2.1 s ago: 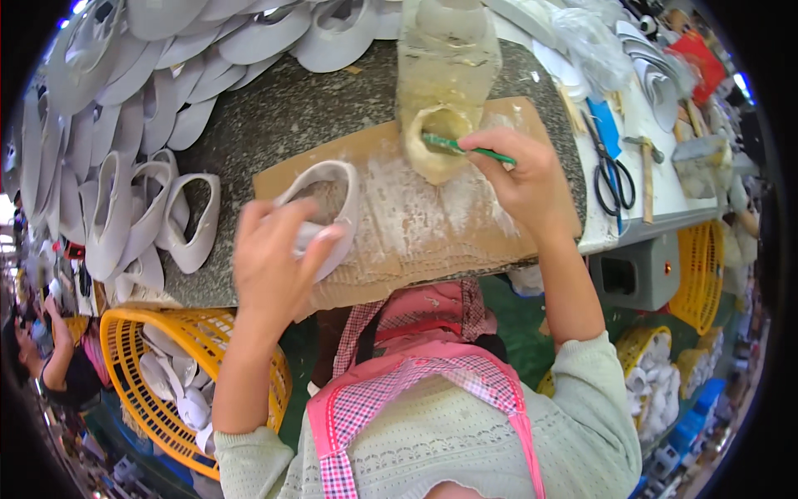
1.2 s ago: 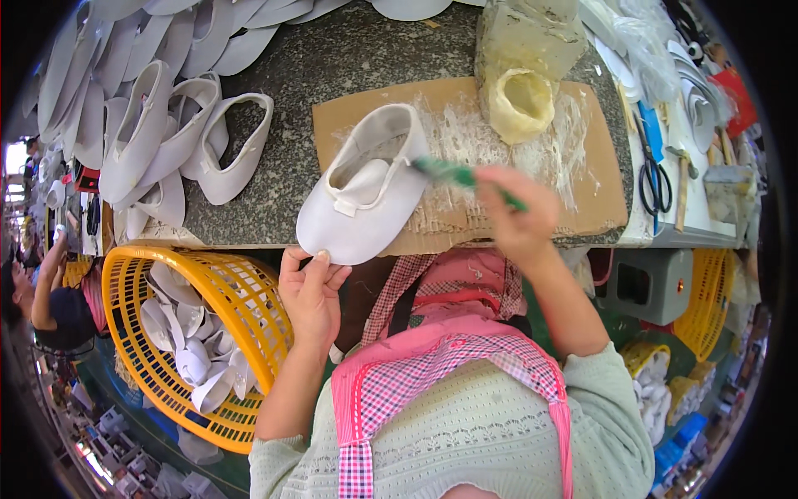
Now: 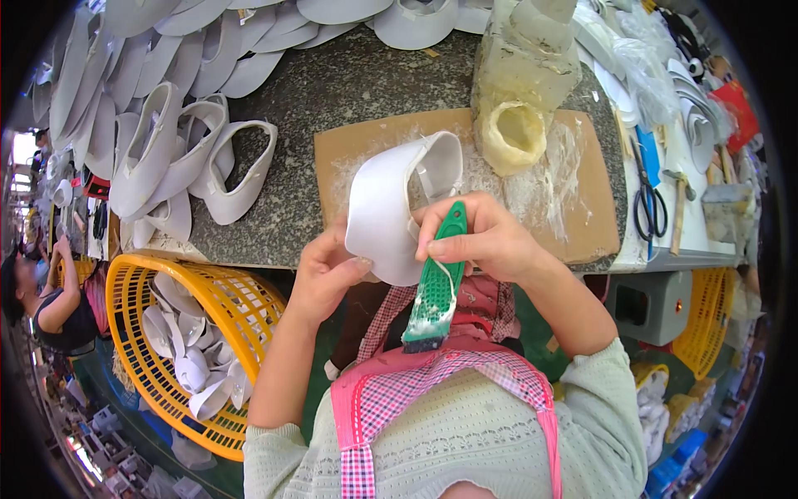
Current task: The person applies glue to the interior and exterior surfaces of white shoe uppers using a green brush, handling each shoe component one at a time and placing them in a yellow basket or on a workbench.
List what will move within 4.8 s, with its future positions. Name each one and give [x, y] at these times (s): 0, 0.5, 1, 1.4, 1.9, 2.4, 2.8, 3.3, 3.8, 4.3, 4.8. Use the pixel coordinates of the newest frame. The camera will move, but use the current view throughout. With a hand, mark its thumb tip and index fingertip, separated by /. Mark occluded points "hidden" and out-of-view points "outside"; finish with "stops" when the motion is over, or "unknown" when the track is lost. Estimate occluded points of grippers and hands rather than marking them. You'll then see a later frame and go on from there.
green glue brush: [439, 274] [579, 138] [443, 177] [444, 206] [590, 177] [450, 187] [448, 203] [371, 248] [377, 254] [351, 231] [409, 240]
white shoe upper: [397, 206] [363, 158] [362, 146] [366, 168] [385, 99] [411, 186] [370, 216] [364, 219] [365, 215] stops
left hand: [363, 263]/[364, 245] [268, 227]/[259, 224] [313, 139]/[319, 128] [321, 173]/[327, 153] [321, 206]/[336, 159] [413, 297]/[413, 279] [365, 291]/[376, 269] [361, 296]/[368, 276] [357, 294]/[361, 276] [347, 284]/[350, 265] [349, 282]/[352, 270]
right hand: [441, 249]/[434, 249] [588, 139]/[588, 127] [475, 189]/[469, 178] [474, 203]/[466, 195] [612, 163]/[609, 154] [462, 177]/[462, 171] [459, 198]/[451, 193] [408, 246]/[392, 245] [419, 253]/[405, 258] [382, 245]/[371, 243] [412, 238]/[402, 232]

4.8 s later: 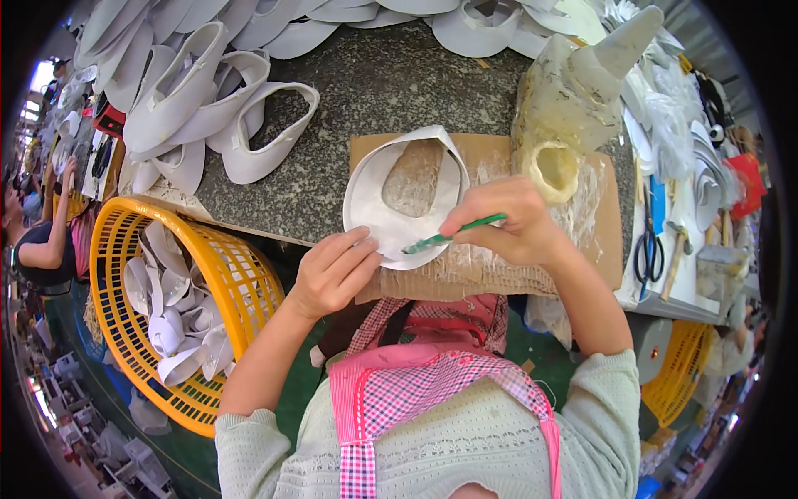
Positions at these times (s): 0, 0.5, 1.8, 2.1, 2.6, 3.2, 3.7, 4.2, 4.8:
green glue brush: [451, 233] [516, 264] [466, 262] [465, 258] [461, 236] [483, 242] [512, 220] [521, 209] [536, 199]
left hand: [369, 264]/[375, 252] [359, 228]/[367, 218] unknown
right hand: [454, 232]/[447, 223] [532, 245]/[524, 235] [489, 246]/[486, 239] [489, 243]/[487, 236] [486, 226]/[483, 217] [519, 224]/[511, 216] [546, 199]/[538, 189] [548, 199]/[542, 182] [563, 189]/[552, 175]

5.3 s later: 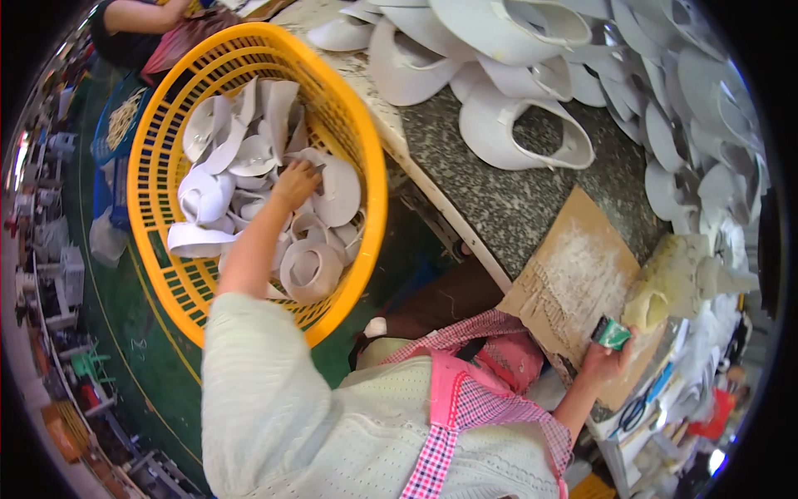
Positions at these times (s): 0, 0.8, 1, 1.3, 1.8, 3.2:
green glue brush: [611, 333] [668, 354] [668, 341] [664, 364] [602, 339] [662, 319]
white shoe upper: [332, 187] [695, 314] [631, 313] [595, 298] [587, 290] [626, 280]
left hand: [311, 191]/[314, 180] [632, 324]/[638, 294] [591, 327]/[593, 309] [556, 306]/[557, 294] [542, 326]/[556, 306] [623, 229]/[610, 247]
right hand: [634, 342]/[635, 329] [670, 354]/[675, 351] [674, 347]/[679, 343] [663, 369]/[667, 365] [609, 334]/[613, 328] [650, 333]/[658, 329]

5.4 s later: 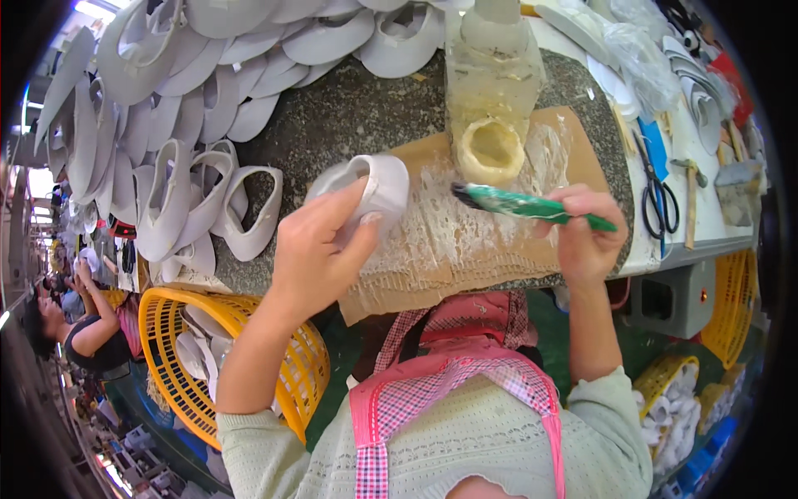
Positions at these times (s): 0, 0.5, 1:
green glue brush: [530, 207] [448, 168] [377, 282]
white shoe upper: [364, 195] [366, 202] [299, 217]
left hand: [366, 223]/[369, 192] [205, 224]/[341, 150] [150, 266]/[273, 171]
right hand: [577, 216]/[573, 200] [485, 219]/[475, 220] [408, 282]/[397, 283]

